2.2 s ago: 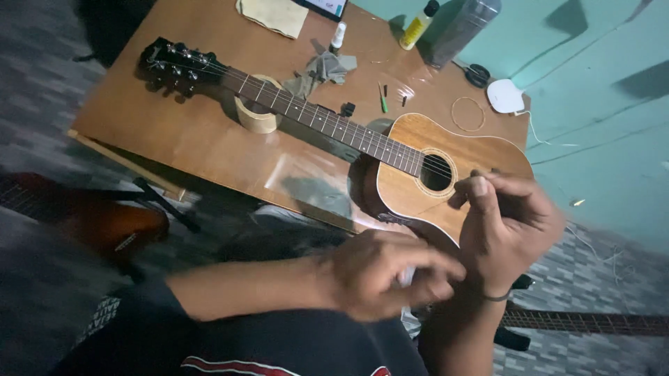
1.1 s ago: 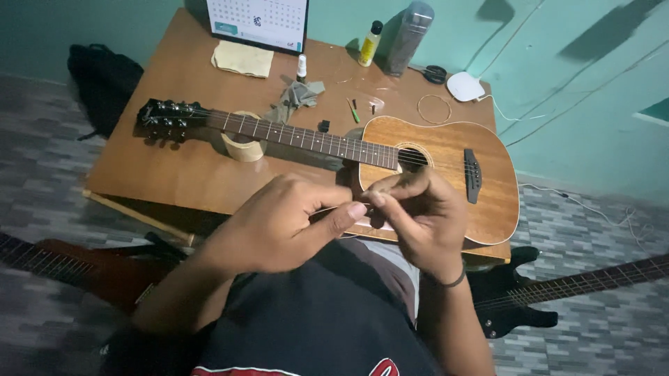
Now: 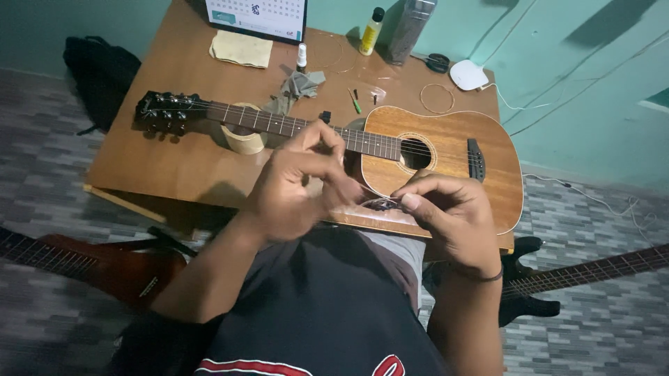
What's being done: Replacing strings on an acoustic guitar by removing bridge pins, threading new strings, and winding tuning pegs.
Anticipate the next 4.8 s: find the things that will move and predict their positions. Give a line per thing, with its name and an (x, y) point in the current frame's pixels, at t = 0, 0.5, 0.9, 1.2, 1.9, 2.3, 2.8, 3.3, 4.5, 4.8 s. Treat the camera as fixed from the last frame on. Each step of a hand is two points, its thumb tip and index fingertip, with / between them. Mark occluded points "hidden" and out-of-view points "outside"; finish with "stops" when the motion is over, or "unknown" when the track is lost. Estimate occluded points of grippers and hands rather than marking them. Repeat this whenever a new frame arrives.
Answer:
loose bronze guitar string: (374, 200) (362, 198) (357, 213) (362, 223) (376, 190) (360, 191) (385, 184) (380, 181) (395, 185) (360, 172)
left hand: (363, 188)/(347, 199) (353, 174)/(355, 200) (365, 222)/(377, 225) (363, 218)/(372, 206) (351, 162)/(352, 168) (340, 158)/(339, 164) (355, 160)/(355, 165) (347, 149)/(350, 157) (358, 159)/(362, 167) (316, 130)/(318, 135)
right hand: (405, 199)/(399, 197) (405, 194)/(403, 191) (401, 198)/(388, 184) (400, 195)/(383, 181) (430, 196)/(425, 195) (471, 201)/(464, 211) (427, 196)/(424, 202) (425, 194)/(421, 179) (433, 196)/(434, 169) (421, 209)/(417, 223)

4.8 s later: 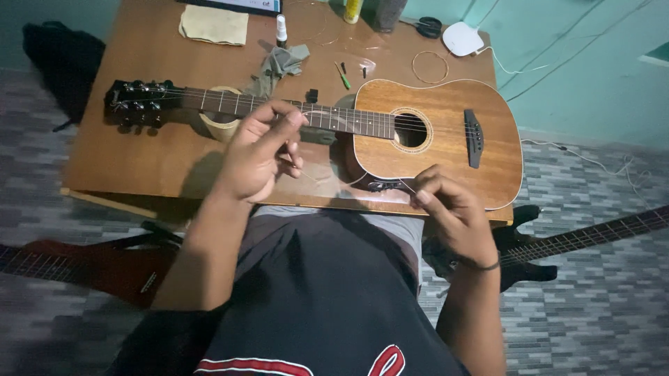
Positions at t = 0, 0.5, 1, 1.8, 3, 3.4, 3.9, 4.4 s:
loose bronze guitar string: (350, 157) (370, 142) (378, 150) (377, 152) (367, 173) (370, 183) (349, 184) (367, 187)
left hand: (298, 115)/(301, 119) (317, 127)/(320, 126) (335, 135)/(337, 138) (341, 148)/(347, 156) (344, 154)/(349, 162) (360, 164)/(367, 163) (336, 148)/(335, 168) (352, 152)/(353, 172)
right hand: (417, 193)/(413, 206) (435, 181)/(427, 183) (444, 172)/(434, 177) (409, 174)/(398, 170) (427, 173)/(424, 174) (409, 179)/(404, 180) (393, 192)/(392, 191) (416, 181)/(411, 185)

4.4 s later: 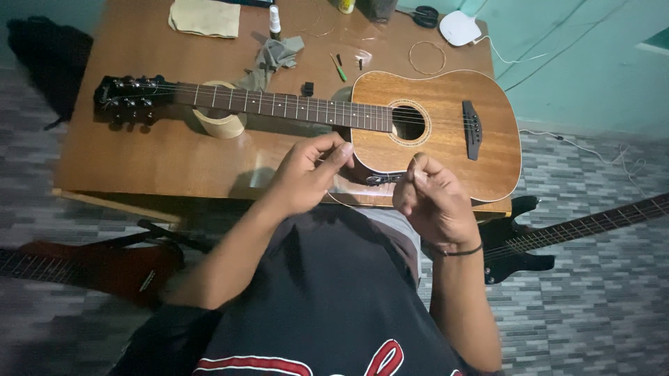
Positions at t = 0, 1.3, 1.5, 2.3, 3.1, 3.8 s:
left hand: (350, 144)/(351, 165) (339, 144)/(341, 161) (347, 146)/(347, 165) (345, 143)/(344, 163) (327, 135)/(329, 154) (352, 153)/(350, 173)
right hand: (415, 172)/(410, 177) (424, 173)/(416, 183) (425, 165)/(420, 170) (412, 165)/(401, 167) (406, 177)/(397, 181) (428, 157)/(425, 165)

